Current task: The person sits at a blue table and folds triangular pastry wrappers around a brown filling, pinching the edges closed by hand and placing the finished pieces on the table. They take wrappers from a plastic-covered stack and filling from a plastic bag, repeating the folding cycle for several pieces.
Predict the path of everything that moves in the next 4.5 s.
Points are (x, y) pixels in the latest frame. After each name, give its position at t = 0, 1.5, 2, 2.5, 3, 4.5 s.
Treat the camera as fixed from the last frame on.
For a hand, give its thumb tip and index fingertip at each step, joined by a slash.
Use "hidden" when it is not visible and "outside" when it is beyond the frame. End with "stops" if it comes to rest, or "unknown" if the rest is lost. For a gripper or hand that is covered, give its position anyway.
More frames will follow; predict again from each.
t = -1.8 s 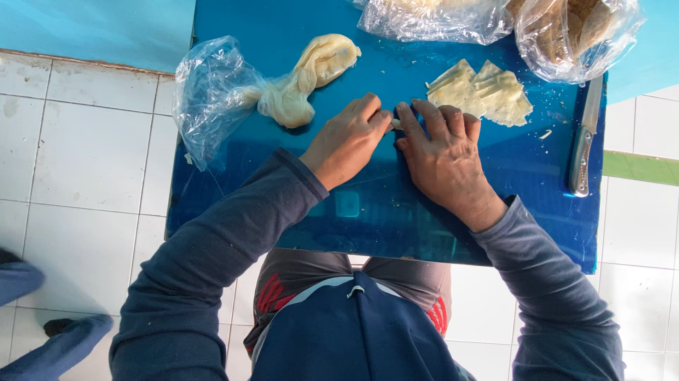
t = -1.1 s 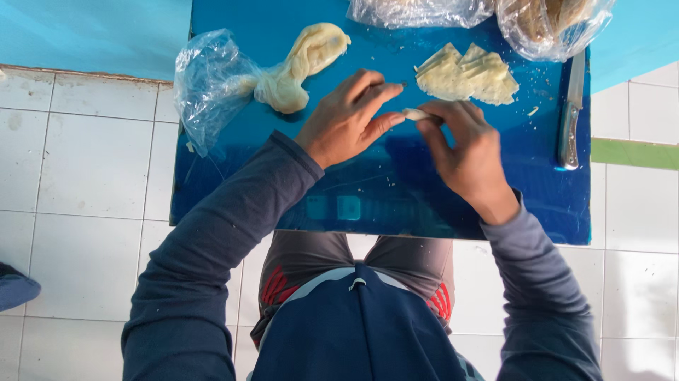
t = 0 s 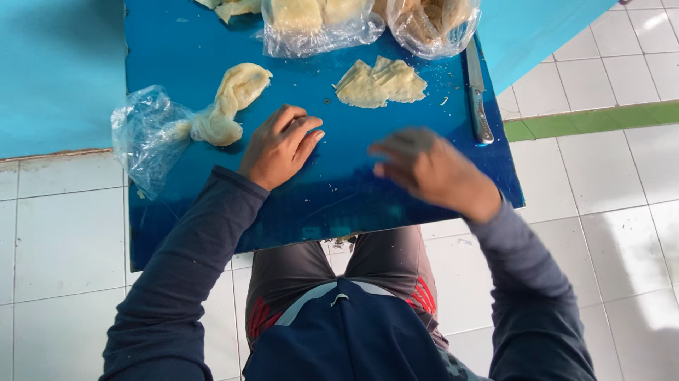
pale pastry wrapper: hidden hidden (388, 52) (331, 129) (325, 135) (321, 137)
left hand: (321, 135)/(318, 123) (322, 136)/(317, 129) (310, 123)/(312, 115) (316, 134)/(306, 116) (307, 135)/(301, 120) (300, 136)/(295, 126)
right hand: (383, 176)/(379, 155) (360, 77)/(361, 75) (395, 45)/(391, 47) (382, 80)/(372, 76) (439, 37)/(446, 32) (467, 20)/(463, 17)

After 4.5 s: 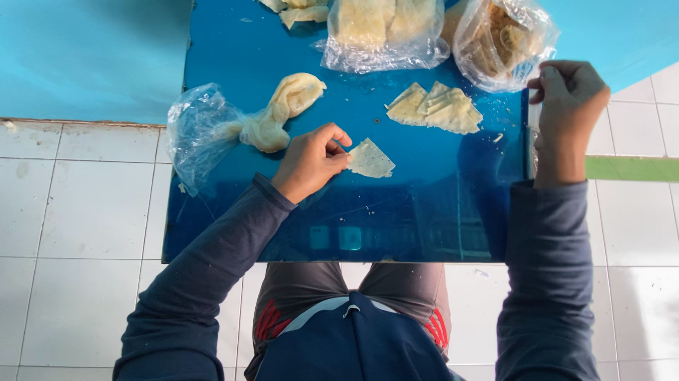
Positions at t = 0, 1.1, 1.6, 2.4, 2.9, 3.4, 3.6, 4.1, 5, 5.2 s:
pale pastry wrapper: (370, 161) (361, 154) (360, 155) (360, 156) (357, 157) (359, 155) (360, 155) (364, 153) (359, 148) (359, 147)
small clear plastic spoon: (525, 72) (381, 154) (382, 153) hidden hidden hidden hidden hidden hidden hidden
left hand: (349, 156)/(346, 146) (340, 154)/(336, 143) (339, 152)/(335, 141) (341, 153)/(336, 142) (342, 153)/(336, 141) (343, 153)/(337, 142) (345, 152)/(339, 142) (354, 157)/(349, 146) (354, 164)/(354, 155) (356, 165)/(357, 155)
right hand: (547, 64)/(543, 60) (403, 160)/(397, 150) (402, 159)/(397, 150) (548, 63)/(541, 53) (384, 182)/(355, 179) (393, 162)/(380, 151) (387, 172)/(383, 154) (382, 162)/(380, 149) (362, 170)/(360, 153) (371, 175)/(361, 158)

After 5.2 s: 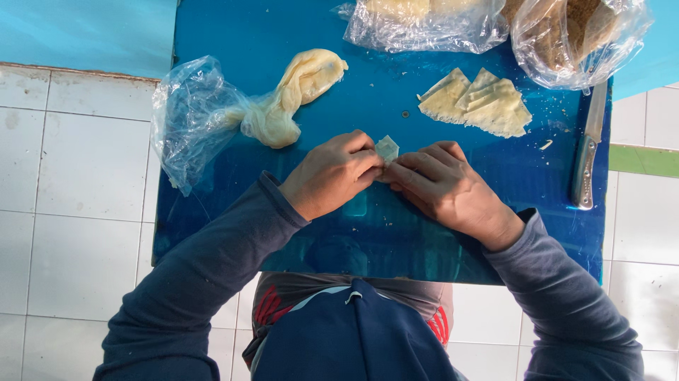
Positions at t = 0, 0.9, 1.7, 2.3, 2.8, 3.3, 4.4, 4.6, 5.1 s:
pale pastry wrapper: (385, 157) (385, 166) (384, 165) (385, 163) (382, 159) (375, 149) (392, 334) (380, 285) hidden
left hand: (379, 176)/(381, 165) (379, 174)/(373, 165) (376, 176)/(369, 167) (380, 163)/(368, 158) (376, 167)/(366, 159) (364, 150)/(358, 150) (391, 163)/(389, 136) (395, 169)/(393, 147) (397, 171)/(396, 148)
right hand: (397, 192)/(388, 173) (392, 174)/(393, 162) (388, 184)/(391, 166) (387, 176)/(389, 159) (388, 168)/(388, 154) (383, 165)/(382, 131) (411, 335)/(406, 312) (392, 293)/(387, 276) (470, 341)/(462, 317)

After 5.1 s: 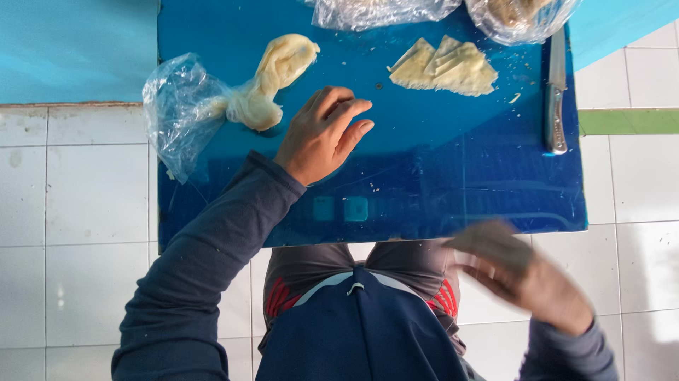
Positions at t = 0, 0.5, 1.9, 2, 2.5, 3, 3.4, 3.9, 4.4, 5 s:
pale pastry wrapper: hidden hidden (480, 75) (480, 75) (494, 70) (528, 56) (393, 138) (394, 135) (386, 135) (383, 141)
left hand: (371, 126)/(366, 105) (370, 122)/(367, 105) (373, 132)/(372, 118) (374, 133)/(373, 119) (375, 134)/(374, 119) (372, 131)/(372, 115) (369, 128)/(370, 121) (378, 163)/(374, 154) (356, 142)/(357, 134) (364, 142)/(352, 133)
right hand: (458, 274)/(445, 249) (469, 87)/(467, 73) (465, 76)/(464, 64) (470, 73)/(467, 64) (519, 55)/(517, 47) (554, 39)/(553, 27) (421, 116)/(411, 101) (418, 135)/(421, 121) (417, 141)/(420, 128) (539, 21)/(548, 13)

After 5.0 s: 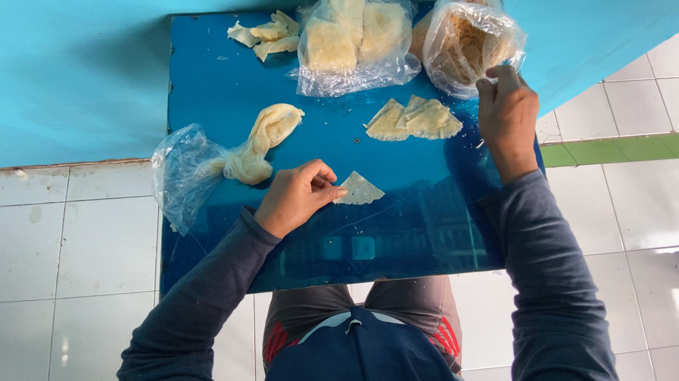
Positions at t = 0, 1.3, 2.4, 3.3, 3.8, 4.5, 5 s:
pale pastry wrapper: (359, 190) (355, 194) (344, 190) (342, 192) stops
small clear plastic spoon: (488, 70) (504, 76) (364, 184) (374, 170) (485, 77) hidden hidden
left hand: (342, 192)/(331, 184) (336, 198)/(329, 188) (326, 195)/(318, 181) (322, 189)/(319, 182) (324, 189)/(320, 181) (330, 197)/(327, 185) (335, 199)/(330, 184)
right hand: (483, 84)/(490, 77) (518, 70)/(513, 66) (389, 183)/(382, 179) (409, 171)/(402, 172) (492, 104)/(486, 84) (366, 200)/(364, 190) (363, 200)/(355, 190)

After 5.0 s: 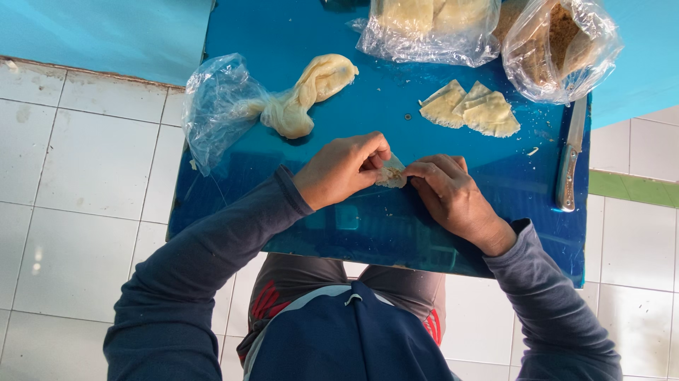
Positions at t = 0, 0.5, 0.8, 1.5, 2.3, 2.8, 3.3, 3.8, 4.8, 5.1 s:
pale pastry wrapper: (390, 173) (390, 172) (388, 170) (387, 168) (389, 163) (387, 164) (386, 160) (385, 157) (378, 150) (379, 143)
left hand: (382, 175)/(382, 158) (384, 177)/(380, 156) (385, 177)/(382, 157) (381, 190)/(379, 174) (386, 164)/(380, 155) (384, 173)/(379, 164) (382, 167)/(374, 158) (382, 161)/(375, 153) (370, 149)/(365, 147) (373, 145)/(373, 134)
right hand: (411, 183)/(407, 170) (409, 180)/(406, 169) (397, 181)/(394, 169) (398, 187)/(390, 172) (394, 174)/(392, 163) (394, 170)/(393, 164) (391, 168)/(395, 163) (389, 169)/(390, 158) (385, 166)/(384, 138) (378, 163)/(383, 122)

